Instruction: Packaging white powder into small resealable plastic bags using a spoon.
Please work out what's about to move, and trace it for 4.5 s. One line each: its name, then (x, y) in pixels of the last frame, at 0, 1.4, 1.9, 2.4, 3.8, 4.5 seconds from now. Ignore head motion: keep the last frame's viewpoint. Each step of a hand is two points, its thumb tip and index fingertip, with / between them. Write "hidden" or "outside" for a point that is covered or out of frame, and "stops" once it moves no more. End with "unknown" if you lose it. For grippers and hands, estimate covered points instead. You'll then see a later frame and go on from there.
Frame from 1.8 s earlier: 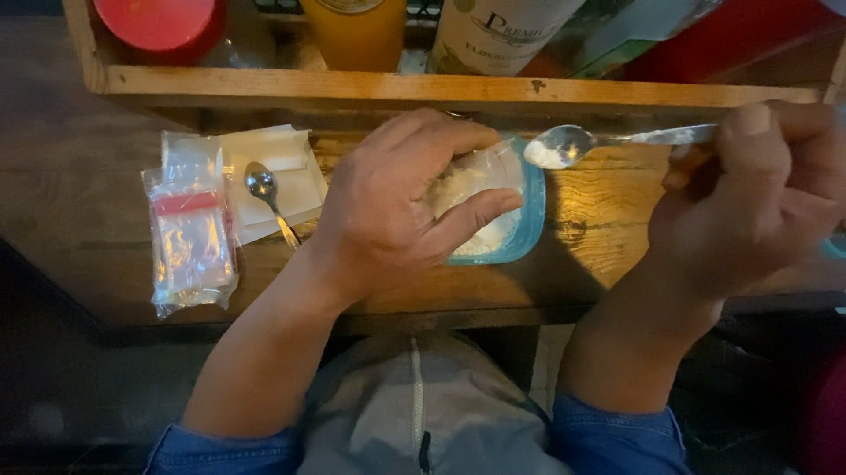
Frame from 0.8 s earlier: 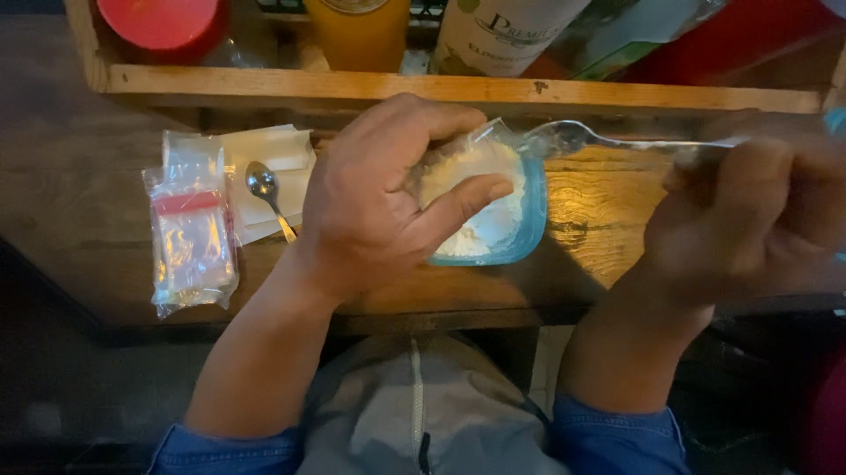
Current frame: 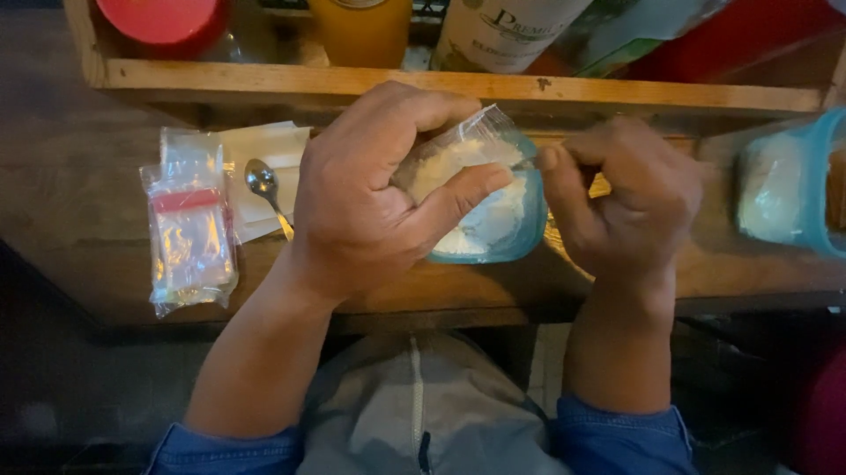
long-handled metal spoon: (526, 165) (608, 151) (578, 166) (598, 154) hidden hidden
small clear zip bag with red seal: (452, 150) (482, 177) (479, 167) (473, 164) (445, 172) (469, 177)
left hand: (506, 176)/(473, 110) (522, 201)/(499, 146) (517, 191)/(494, 133) (507, 183)/(476, 128) (411, 146)/(490, 154) (450, 162)/(506, 182)
right hand: (549, 147)/(556, 171) (727, 125)/(706, 155) (654, 189)/(653, 174) (708, 131)/(675, 171) (543, 205)/(566, 154) (520, 164)/(523, 157)

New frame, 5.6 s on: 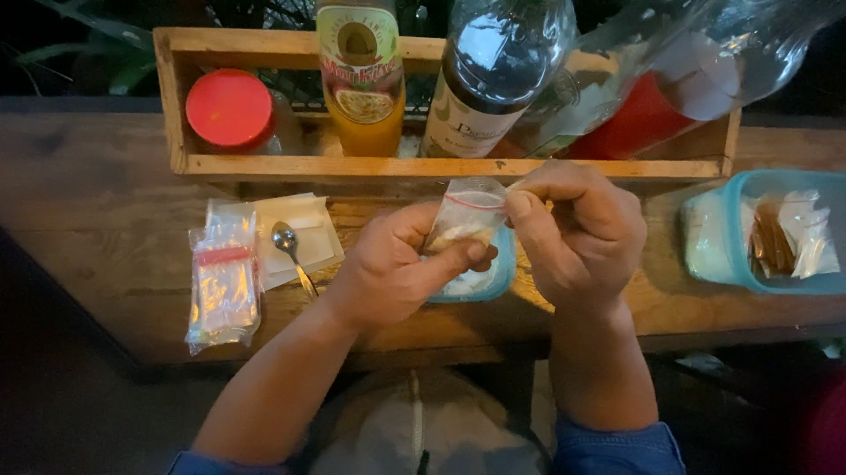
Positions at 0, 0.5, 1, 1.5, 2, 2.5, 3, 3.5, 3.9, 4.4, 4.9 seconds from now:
small clear zip bag with red seal: (465, 219) (472, 221) (474, 219) (471, 219) (465, 220) (461, 223) (451, 224) (461, 224) (458, 238) (460, 241) (465, 243)
left hand: (484, 249)/(485, 252) (464, 231)/(486, 250) (459, 227)/(488, 239) (474, 247)/(488, 235) (487, 260)/(491, 232) (479, 242)/(482, 250) (456, 220)/(463, 216) (444, 211)/(450, 212) (450, 218)/(449, 222) (452, 220)/(451, 227) (459, 224)/(458, 226)
right hand: (519, 197)/(518, 199) (520, 188)/(523, 193) (519, 187)/(522, 192) (518, 184)/(518, 189) (514, 190)/(514, 192) (502, 192)/(506, 199) (486, 203)/(490, 203) (477, 219)/(484, 224) (464, 229)/(477, 237) (467, 219)/(472, 230) (473, 221)/(475, 229)

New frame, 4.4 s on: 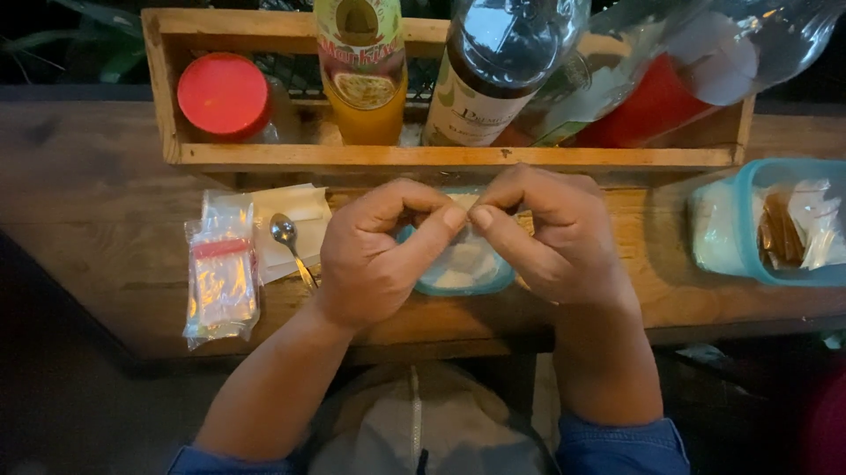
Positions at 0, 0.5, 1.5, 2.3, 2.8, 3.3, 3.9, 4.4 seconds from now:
small clear zip bag with red seal: (465, 235) (470, 236) (470, 236) (468, 231) (474, 222) (486, 219) (820, 240) (844, 243)
left hand: (457, 213)/(456, 220) (464, 217)/(463, 218) (460, 215)/(462, 221) (466, 221)/(464, 225) (458, 217)/(456, 224) (464, 224)/(459, 212) (463, 218)/(474, 204) (459, 226)/(467, 212)
right hand: (472, 212)/(477, 223) (479, 214)/(480, 222) (481, 215)/(485, 217) (478, 224)/(487, 190) (493, 209)/(505, 187) (512, 208)/(514, 199) outside outside

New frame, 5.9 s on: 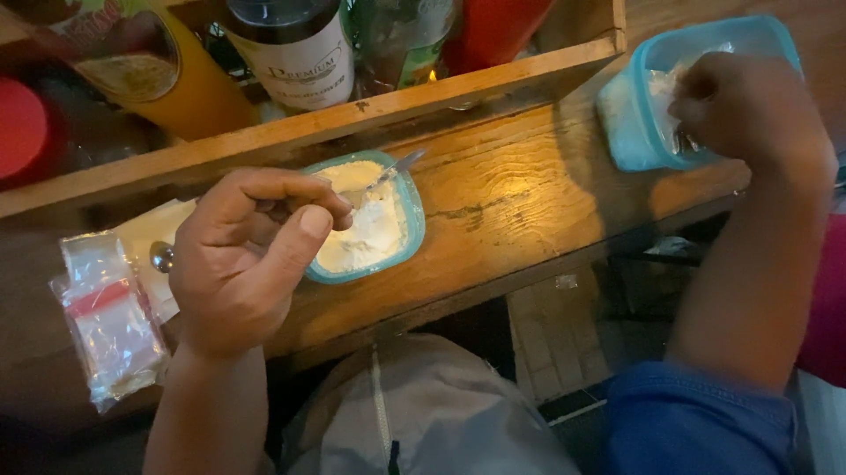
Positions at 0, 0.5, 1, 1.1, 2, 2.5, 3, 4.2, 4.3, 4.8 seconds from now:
long-handled metal spoon: (386, 175) (386, 175) (386, 175) (386, 175) hidden hidden hidden (372, 183) (370, 185) (360, 177)
small clear zip bag with red seal: hidden (709, 86) (615, 153) (524, 177) (314, 208) (323, 203) (322, 217) (279, 198) (280, 196) (290, 190)
left hand: (318, 211)/(326, 194) (319, 210)/(325, 194) (323, 215)/(307, 193) (314, 221)/(289, 189) (372, 210)/(308, 154) (371, 216)/(313, 158) (378, 237)/(334, 170) (319, 210)/(297, 150) (319, 211)/(297, 150) (331, 212)/(294, 145)
right hand: (687, 109)/(688, 92) (730, 80)/(732, 73) (690, 139)/(688, 133) (577, 156)/(587, 163) (343, 177)/(351, 196) (361, 190)/(353, 169) (371, 227)/(342, 215) (403, 176)/(433, 167) (404, 175)/(438, 172) (374, 163)/(395, 168)

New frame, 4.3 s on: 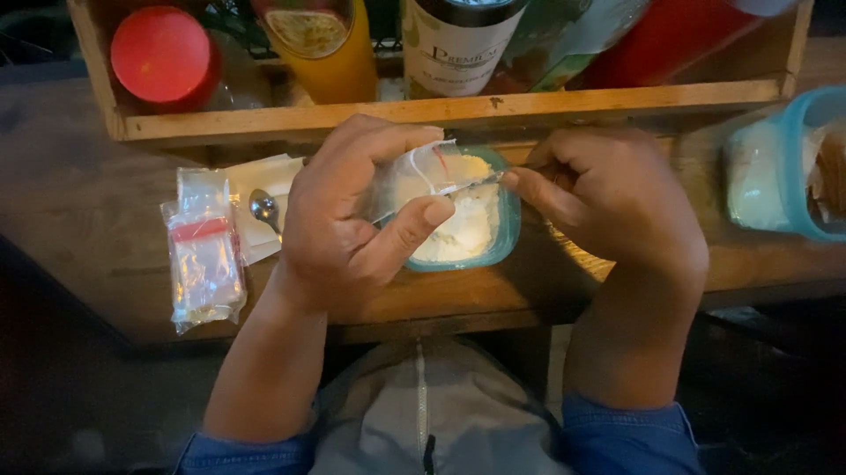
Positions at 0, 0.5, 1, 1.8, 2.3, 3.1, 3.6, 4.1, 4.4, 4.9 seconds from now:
long-handled metal spoon: (473, 183) (476, 176) (493, 167) (552, 151) (515, 169) (539, 150) (486, 158) (509, 155) (579, 143) (567, 146)
small clear zip bag with red seal: (407, 179) (418, 175) (415, 176) (446, 191) (435, 177) (419, 161) (418, 164) (418, 165) (443, 177) (451, 187)
left hand: (443, 203)/(433, 137) (453, 205)/(432, 132) (450, 201)/(431, 131) (481, 211)/(464, 148) (471, 200)/(450, 133) (455, 183)/(429, 118) (455, 187)/(430, 120) (454, 189)/(427, 120) (471, 204)/(447, 131) (488, 216)/(465, 141)
right hand: (508, 181)/(541, 184) (491, 164)/(507, 173) (535, 136)/(547, 159) (643, 110)/(634, 142) (549, 181)/(550, 178) (617, 122)/(612, 157) (505, 142)/(520, 165) (562, 126)/(570, 168) (683, 96)/(673, 129) (673, 107)/(661, 143)

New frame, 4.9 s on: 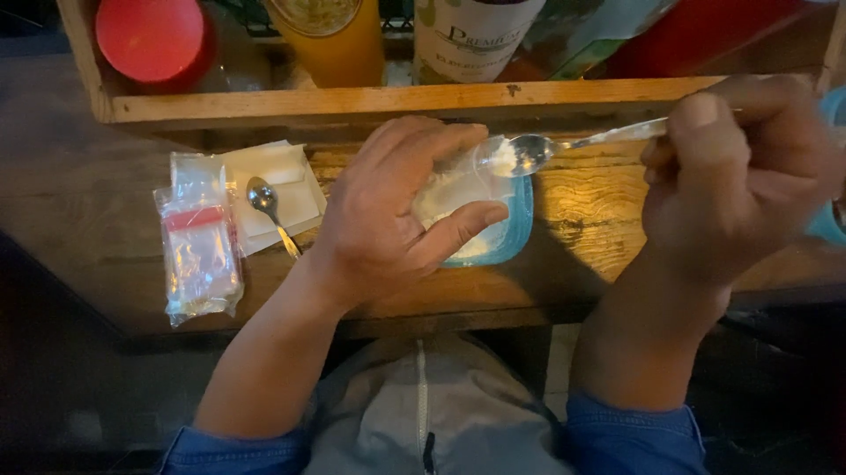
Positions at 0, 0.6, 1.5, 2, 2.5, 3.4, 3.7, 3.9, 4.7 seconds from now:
long-handled metal spoon: (588, 140) (551, 167) (527, 150) (505, 152) (487, 163) (588, 139) (628, 130) (578, 144) (615, 128)
small clear zip bag with red seal: (460, 181) (453, 170) (409, 148) (421, 145) (422, 147) (437, 156) (455, 174) (457, 174) (434, 148)
left hand: (499, 213)/(477, 132) (490, 201)/(468, 121) (410, 198)/(408, 108) (434, 187)/(429, 108) (435, 189)/(433, 111) (468, 185)/(447, 111) (491, 207)/(472, 127) (495, 207)/(475, 129) (470, 178)/(443, 101)
right hand: (705, 100)/(687, 139) (604, 164)/(612, 170) (583, 123)/(591, 157) (532, 134)/(544, 167) (500, 147)/(517, 165) (705, 101)/(691, 136) (772, 94)/(731, 140) (705, 115)/(681, 148) (742, 102)/(706, 150)

